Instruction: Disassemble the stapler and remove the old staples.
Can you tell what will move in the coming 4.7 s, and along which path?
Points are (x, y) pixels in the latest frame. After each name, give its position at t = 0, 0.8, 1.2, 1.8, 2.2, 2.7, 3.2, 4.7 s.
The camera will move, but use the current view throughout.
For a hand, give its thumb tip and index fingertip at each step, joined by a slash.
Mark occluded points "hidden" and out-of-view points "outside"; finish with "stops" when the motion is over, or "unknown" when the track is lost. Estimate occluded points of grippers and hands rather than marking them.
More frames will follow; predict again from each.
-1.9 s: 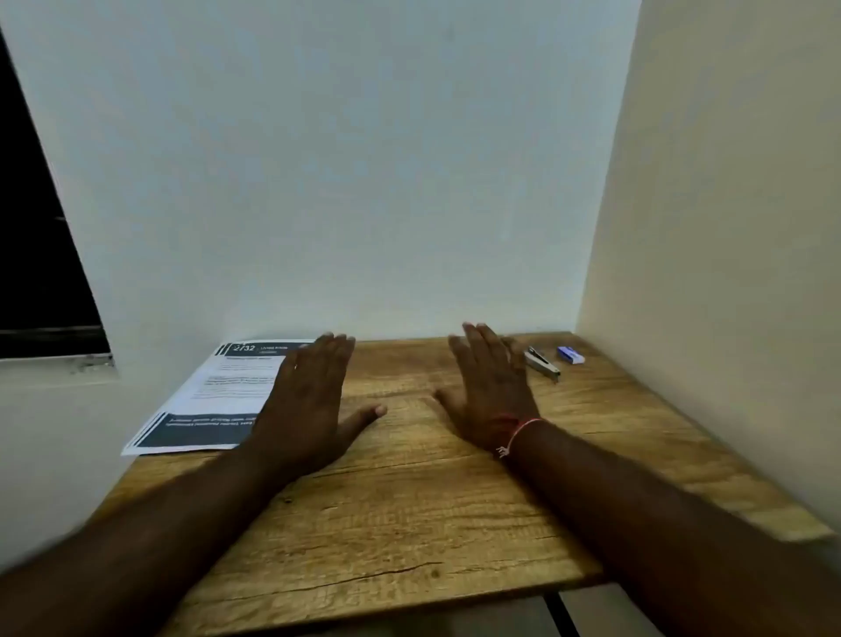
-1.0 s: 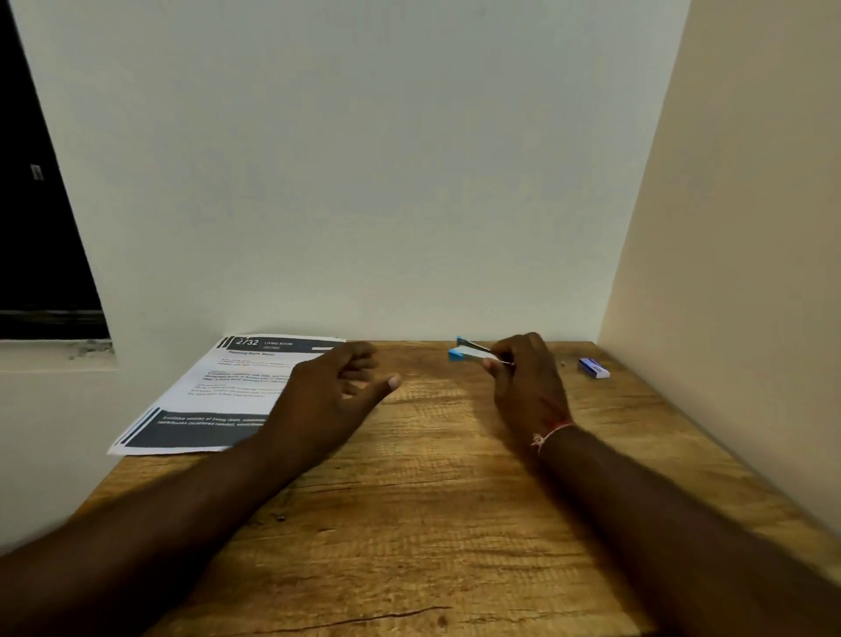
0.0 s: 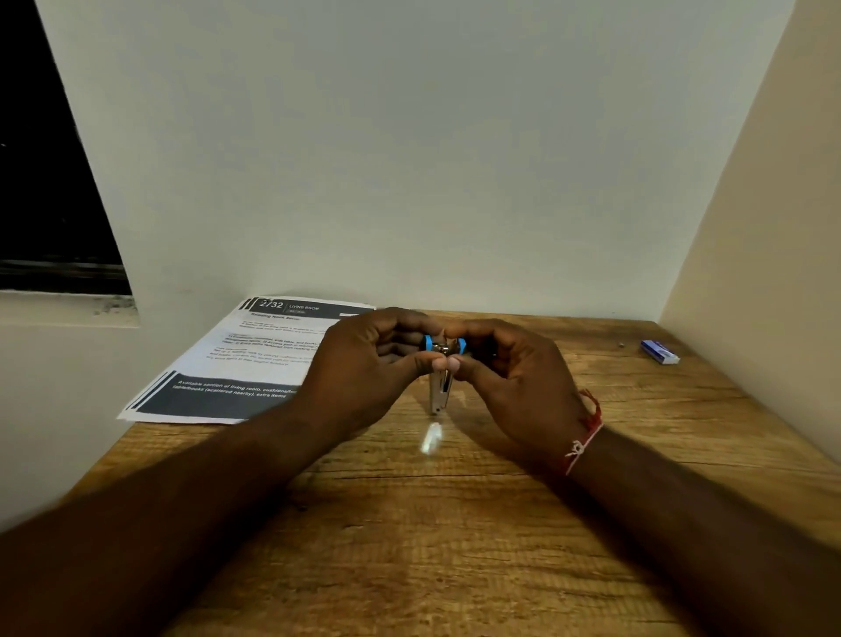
small metal stapler with blue tips: (443, 372) (431, 381) (442, 391) (443, 394) (444, 392) (443, 393) (461, 384) (466, 386)
left hand: (442, 364)/(434, 333) (414, 350)/(408, 325) (434, 364)/(427, 333) (438, 357)/(439, 330) (448, 361)/(446, 331) (442, 353)/(437, 334) (423, 377)/(409, 359) (456, 405)/(470, 370)
right hand: (448, 360)/(449, 333) (474, 376)/(476, 366) (448, 369)/(447, 340) (451, 361)/(451, 342) (453, 359)/(453, 350) (459, 351)/(458, 355) (496, 348)/(492, 346) (487, 359)/(482, 355)

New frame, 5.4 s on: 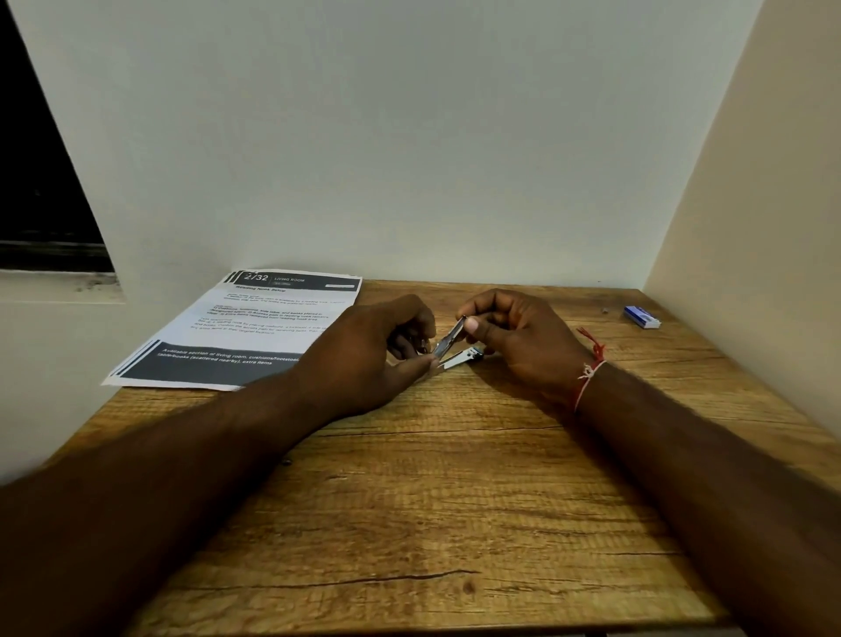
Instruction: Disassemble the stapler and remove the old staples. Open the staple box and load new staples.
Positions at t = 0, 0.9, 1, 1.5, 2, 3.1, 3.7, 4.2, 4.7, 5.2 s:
small metal stapler with blue tips: (447, 349) (421, 358) (423, 357) (416, 361) (417, 346) (432, 353) stops
small blue staple box: (641, 317) (641, 317) (641, 317) (641, 317) (641, 317) (641, 317) (645, 316) (635, 311) (454, 290) (432, 315)
short strip of staples: hidden (435, 358) (435, 358) (438, 367) (440, 376) stops
left hand: (435, 363)/(426, 344) (418, 369)/(413, 358) (412, 368)/(414, 359) (444, 383)/(421, 341) (429, 372)/(420, 341) (416, 313)/(409, 344) (427, 356)/(421, 332) (425, 355)/(421, 328) (404, 295)/(397, 297) (413, 303)/(414, 314)
right hand: (470, 325)/(466, 320) (454, 350)/(448, 352) (451, 355)/(447, 353) (454, 361)/(455, 352) (459, 348)/(460, 339) (511, 299)/(510, 303) (655, 332)/(682, 310) (635, 323)/(651, 306) (472, 308)/(478, 254) (444, 329)/(445, 274)

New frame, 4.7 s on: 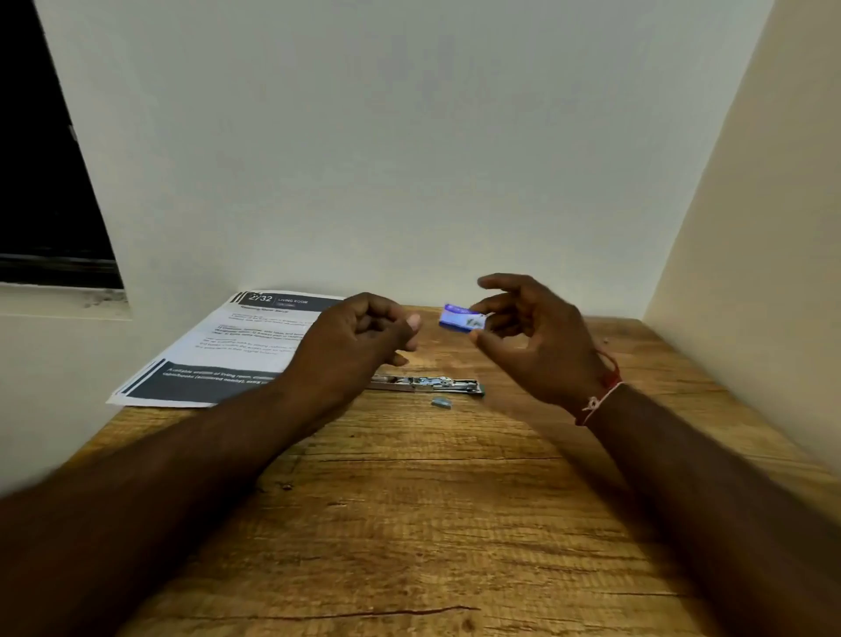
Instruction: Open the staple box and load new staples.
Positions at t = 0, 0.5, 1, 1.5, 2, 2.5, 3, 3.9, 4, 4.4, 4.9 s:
small metal stapler with blue tips: (420, 385) (420, 385) (420, 385) (420, 385) (420, 385) (420, 385) (420, 385) (439, 392) (439, 391) (446, 384) (442, 377)
small blue staple box: (461, 319) (439, 344) (444, 354) (419, 408) (421, 437) (422, 436) stops
strip of new staples: hidden hidden hidden (451, 405) (451, 433) (452, 431) (455, 433) hidden hidden hidden hidden
left hand: (411, 323)/(404, 324) (420, 330)/(420, 341) (441, 382)/(417, 337) (402, 427)/(391, 398) (402, 451)/(393, 423) (403, 450)/(394, 422) (402, 450)/(393, 419) (415, 384)/(425, 347) (417, 384)/(427, 345) (425, 383)/(450, 344) (433, 383)/(463, 334)
right hand: (478, 337)/(485, 284) (450, 358)/(452, 303) (453, 371)/(455, 315) (460, 428)/(444, 367) (459, 421)/(460, 425) (458, 430)/(461, 416) (466, 434)/(456, 427) (477, 383)/(478, 372) (476, 393)/(473, 376) (473, 368)/(473, 368) (470, 358)/(464, 339)

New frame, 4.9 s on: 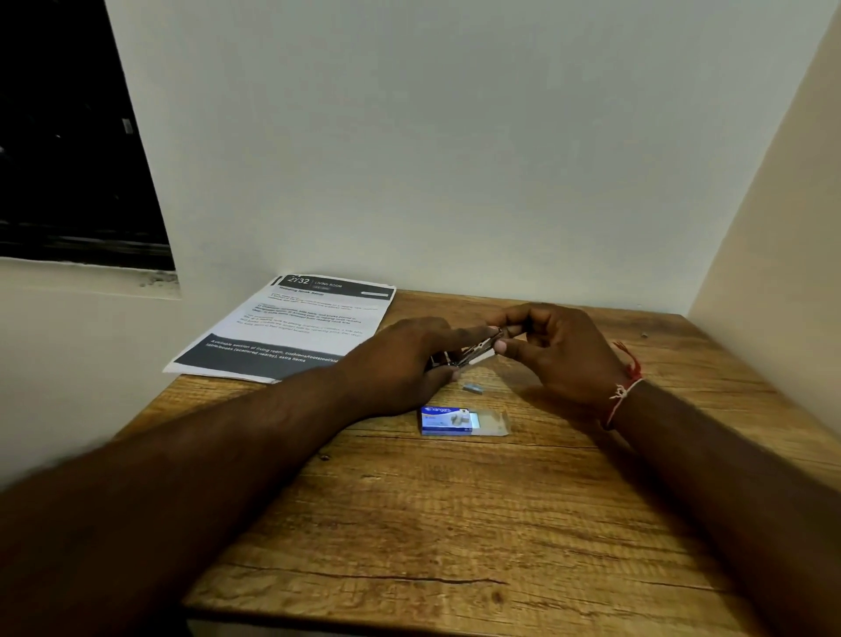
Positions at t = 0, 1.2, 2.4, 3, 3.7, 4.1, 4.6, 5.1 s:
strip of new staples: hidden hidden (511, 331) (470, 357) hidden hidden hidden hidden
left hand: (459, 367)/(490, 320) (452, 357)/(452, 348) (448, 371)/(456, 342) (448, 371)/(459, 343) (450, 370)/(463, 341) (456, 362)/(461, 344) stops
right hand: (496, 344)/(491, 325) (499, 348)/(494, 340) (525, 332)/(518, 320) (484, 356)/(467, 311) (481, 357)/(468, 294) (483, 354)/(473, 292) (485, 355)/(479, 285) (483, 362)/(475, 291)

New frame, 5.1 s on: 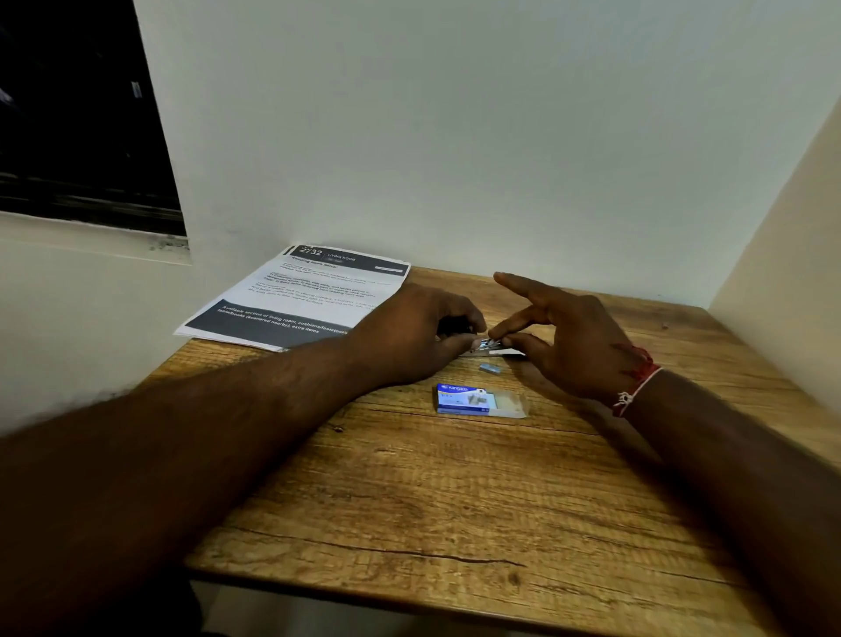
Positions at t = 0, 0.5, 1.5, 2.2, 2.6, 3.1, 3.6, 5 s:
small metal stapler with blue tips: (486, 345) (487, 345) (492, 344) (490, 343) (488, 342) (489, 337) (486, 339) (483, 322)
left hand: (473, 338)/(482, 329) (474, 339)/(479, 325) (476, 337)/(472, 328) (478, 332)/(484, 316) (481, 335)/(496, 323) (473, 346)/(480, 316) (463, 344)/(451, 335) (474, 322)/(479, 321)
right hand: (504, 344)/(500, 270) (508, 343)/(495, 272) (528, 346)/(520, 276) (523, 342)/(524, 267) (510, 341)/(514, 261) (517, 337)/(522, 257) (529, 335)/(531, 265) (503, 322)/(538, 231)

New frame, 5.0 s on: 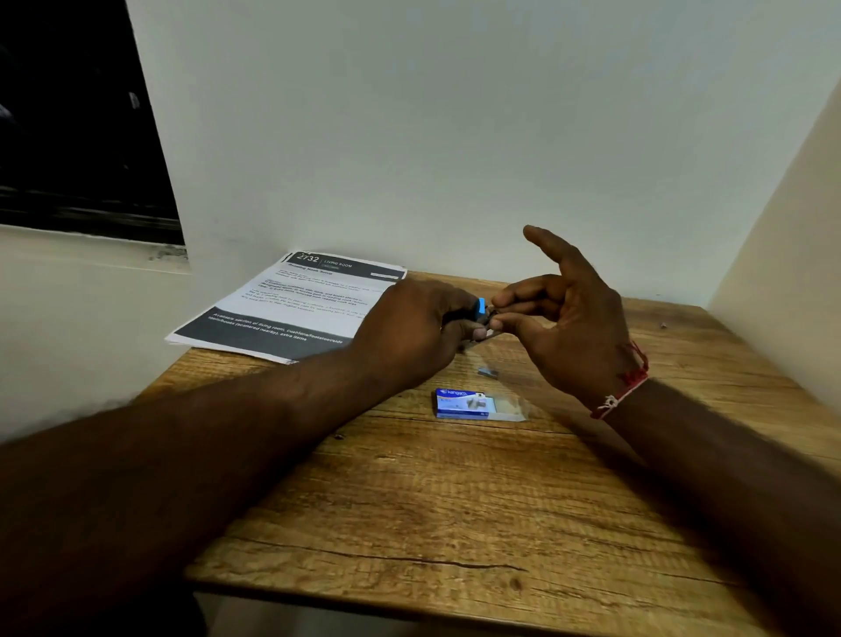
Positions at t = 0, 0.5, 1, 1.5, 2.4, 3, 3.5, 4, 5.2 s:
small blue staple box: (469, 406) (469, 406) (469, 406) (469, 406) (478, 398) (474, 391) (472, 389) (466, 385) (463, 380)
short strip of staples: (486, 373) (486, 373) (486, 373) (486, 373) (485, 361) (498, 361) (497, 387) (494, 383) hidden
left hand: (471, 322)/(476, 321) (481, 320)/(478, 317) (458, 342)/(465, 309) (476, 345)/(457, 345) (464, 405)/(455, 379) (462, 400)/(447, 374) (461, 399)/(444, 373) (448, 393)/(448, 365) (456, 382)/(451, 367)
right hand: (500, 322)/(533, 230) (497, 321)/(524, 234) (512, 335)/(530, 265) (501, 350)/(493, 312) (487, 359)/(472, 305) (503, 364)/(488, 272) (503, 367)/(472, 290) (517, 396)/(503, 369) (498, 383)/(485, 374)

